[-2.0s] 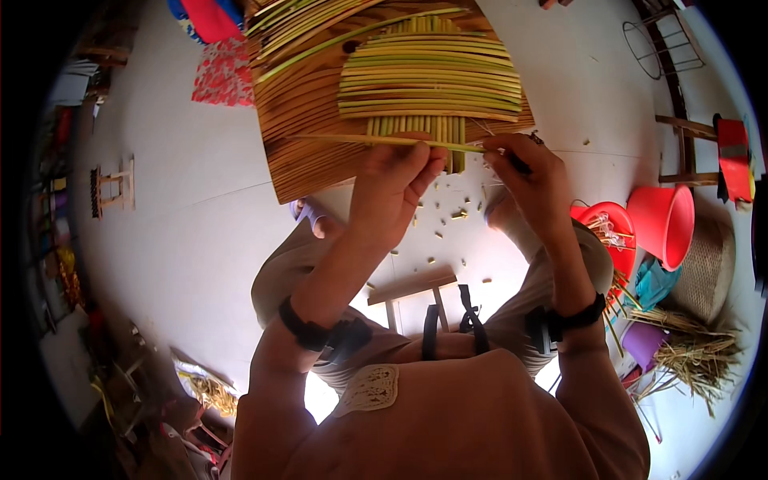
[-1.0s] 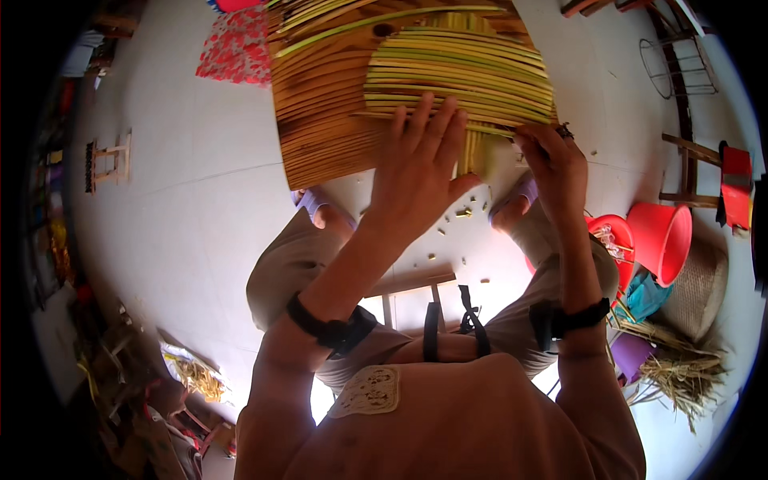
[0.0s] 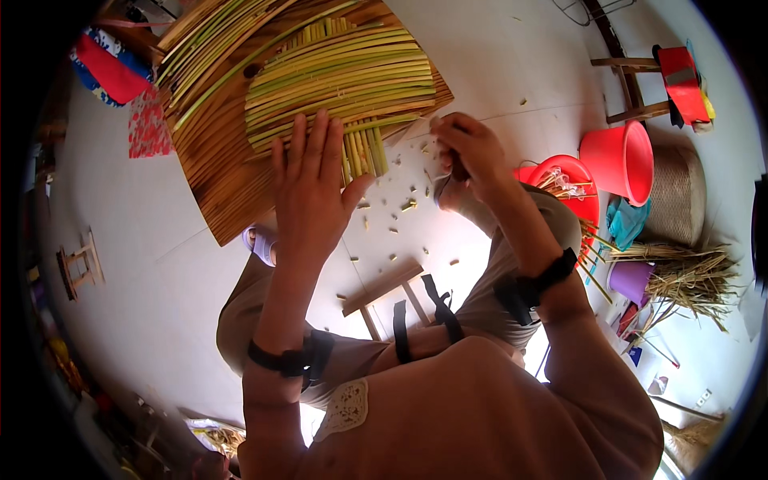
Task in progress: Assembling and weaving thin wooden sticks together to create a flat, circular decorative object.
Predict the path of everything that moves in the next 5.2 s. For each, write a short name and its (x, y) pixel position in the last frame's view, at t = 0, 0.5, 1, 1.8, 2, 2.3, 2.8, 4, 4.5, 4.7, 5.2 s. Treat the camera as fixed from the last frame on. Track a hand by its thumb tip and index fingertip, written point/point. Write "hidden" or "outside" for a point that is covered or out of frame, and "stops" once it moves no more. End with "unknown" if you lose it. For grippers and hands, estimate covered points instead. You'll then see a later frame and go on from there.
small dark hand tool: (458, 164) (474, 136) (504, 143) (608, 169) (616, 147) (610, 152) (477, 165) (452, 181) (482, 190) (516, 172) (595, 158)
needle with white thread: (426, 130) (439, 136) (459, 141) (540, 141) (540, 120) (544, 129) (450, 155) hidden (461, 154) (491, 150) (479, 149)
right hand: (434, 124)/(437, 137) (450, 95)/(450, 109) (503, 79)/(496, 92) (612, 137)/(605, 134) (625, 124)/(618, 119) (625, 126)/(618, 119) (449, 137)/(449, 125) (434, 158)/(444, 150) (487, 147)/(489, 152) (527, 134)/(527, 142) (610, 133)/(601, 128)

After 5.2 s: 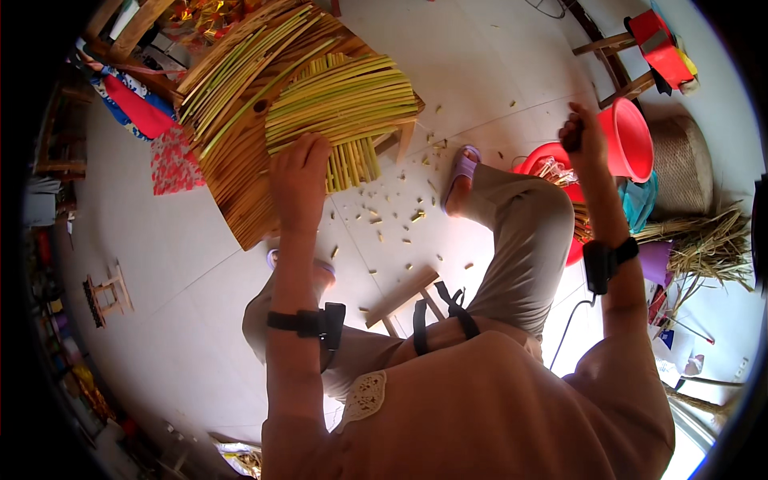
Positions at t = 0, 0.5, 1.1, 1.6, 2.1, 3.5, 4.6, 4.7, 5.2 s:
thin yellow-green stick: (337, 140) (341, 133) (311, 132) (324, 140) (324, 139) (327, 138) (314, 151) (325, 161) (358, 157)
small dark hand tool: (572, 134) (540, 148) (416, 170) (419, 173) (413, 174) (467, 182) (446, 161) (446, 165) (421, 187)
needle with white thread: (455, 145) (439, 145) (394, 139) (384, 136) (378, 138) (436, 142) (404, 129) (405, 134) (388, 137)
left hand: (323, 153)/(326, 141) (320, 149)/(324, 133) (309, 146)/(307, 120) (329, 143)/(324, 125) (329, 142)/(324, 125) (331, 142)/(324, 126) (331, 148)/(318, 128) (345, 158)/(332, 129) (346, 178)/(355, 136)
right hand: (581, 107)/(572, 105) (522, 116)/(518, 118) (402, 138)/(401, 135) (395, 135)/(398, 142) (390, 138)/(391, 143) (476, 127)/(472, 131) (424, 130)/(427, 125) (427, 134)/(429, 133) (404, 151)/(407, 165)

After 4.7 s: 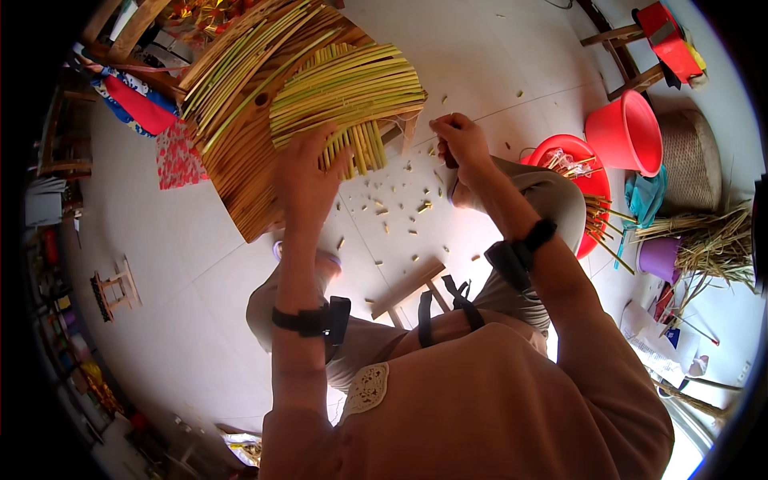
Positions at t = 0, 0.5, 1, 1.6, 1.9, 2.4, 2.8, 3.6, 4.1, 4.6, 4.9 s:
round woven stick panel: (348, 101) (346, 98) (339, 86) (332, 73) (283, 52) (296, 138) (291, 148) (291, 139) stops
thin yellow-green stick: (324, 154) (358, 149) (347, 165) (281, 131) (247, 115) (362, 232) (306, 286) (265, 163) stops
small dark hand tool: (449, 156) (423, 179) (403, 160) (369, 125) hidden hidden hidden (364, 170) (294, 103) (295, 106) (296, 108)
needle with white thread: (408, 125) (390, 129) (373, 118) (366, 143) (370, 120) (379, 78) stops
left hand: (344, 151)/(330, 122) (346, 170)/(354, 128) (335, 153)/(337, 117) (321, 138)/(311, 111) (289, 120)/(273, 102) (323, 201)/(332, 199) (309, 293)/(323, 285) (261, 161)/(260, 163) (258, 161)/(257, 160) (257, 155)/(256, 153) (259, 153)/(256, 152)
right hand: (428, 125)/(431, 123) (404, 143)/(408, 156) (383, 133)/(390, 125) (351, 84)/(353, 103) (278, 51)/(291, 75) (283, 163)/(295, 155) (289, 164)/(307, 159) (341, 180)/(341, 167) (277, 140)/(274, 117) (281, 143)/(275, 119) (280, 148)/(274, 127)

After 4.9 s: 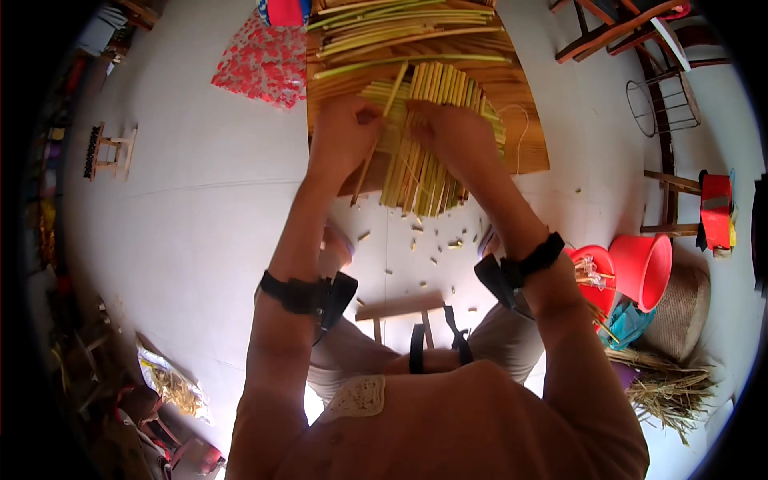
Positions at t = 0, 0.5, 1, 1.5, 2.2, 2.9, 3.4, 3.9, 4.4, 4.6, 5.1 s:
thin yellow-green stick: (378, 130) (355, 114) (343, 128) (394, 137) (396, 138) (391, 137) (380, 148) (294, 86) (381, 129) (383, 129) (396, 131)
left hand: (383, 121)/(376, 117) (355, 109)/(349, 101) (340, 117)/(336, 110) (394, 129)/(390, 116) (396, 127)/(393, 121) (367, 109)/(367, 101) (365, 126)/(383, 116) (274, 135)/(276, 118) (383, 136)/(365, 143) (386, 141)/(370, 141) (389, 148)/(386, 128)

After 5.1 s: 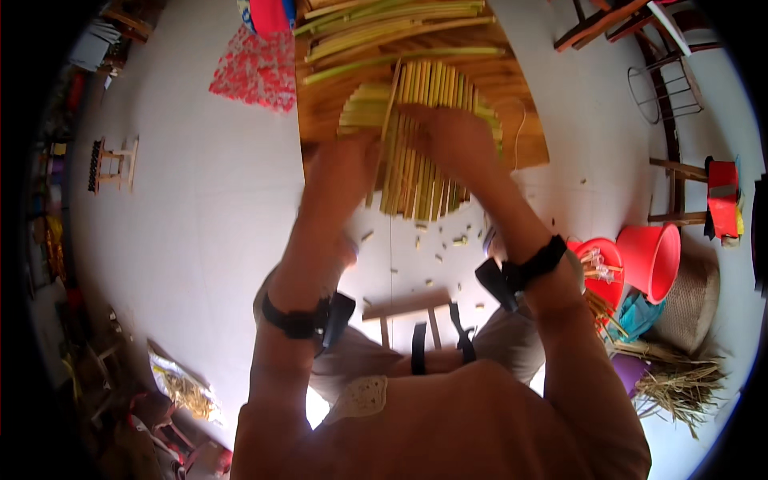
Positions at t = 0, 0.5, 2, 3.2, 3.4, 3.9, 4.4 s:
left hand: (379, 150)/(376, 129) (376, 148)/(384, 124) (380, 150)/(382, 134) (377, 155)/(384, 128) (377, 154)/(384, 127) (378, 154)/(385, 124) (387, 162)/(391, 139)

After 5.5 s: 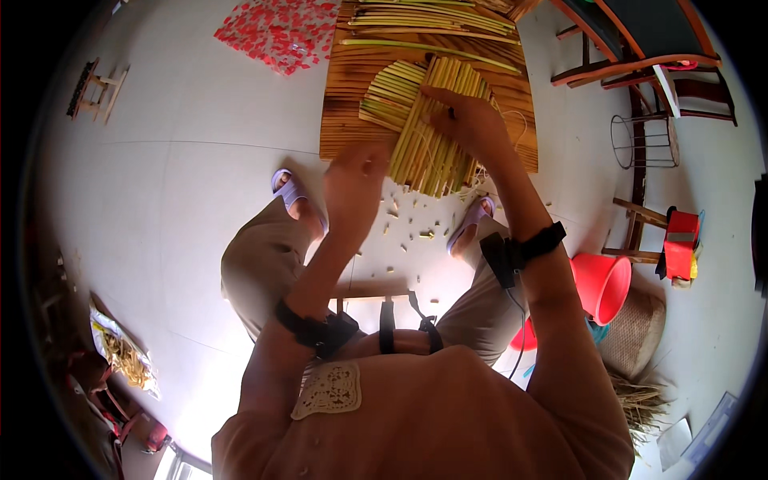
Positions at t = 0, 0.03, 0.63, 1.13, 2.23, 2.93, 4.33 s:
small dark hand tool: hidden hidden (452, 114) (457, 109) (450, 100) (445, 98) (431, 94)
left hand: (390, 160)/(387, 151) (384, 158)/(380, 151) (409, 164)/(406, 145) (402, 170)/(410, 144) (409, 174)/(409, 154) stops
right hand: (427, 119)/(429, 91) (426, 119)/(428, 92) (426, 120)/(429, 93) (432, 117)/(436, 89) (434, 129)/(435, 125) (432, 130)/(433, 126) (422, 126)/(426, 122)

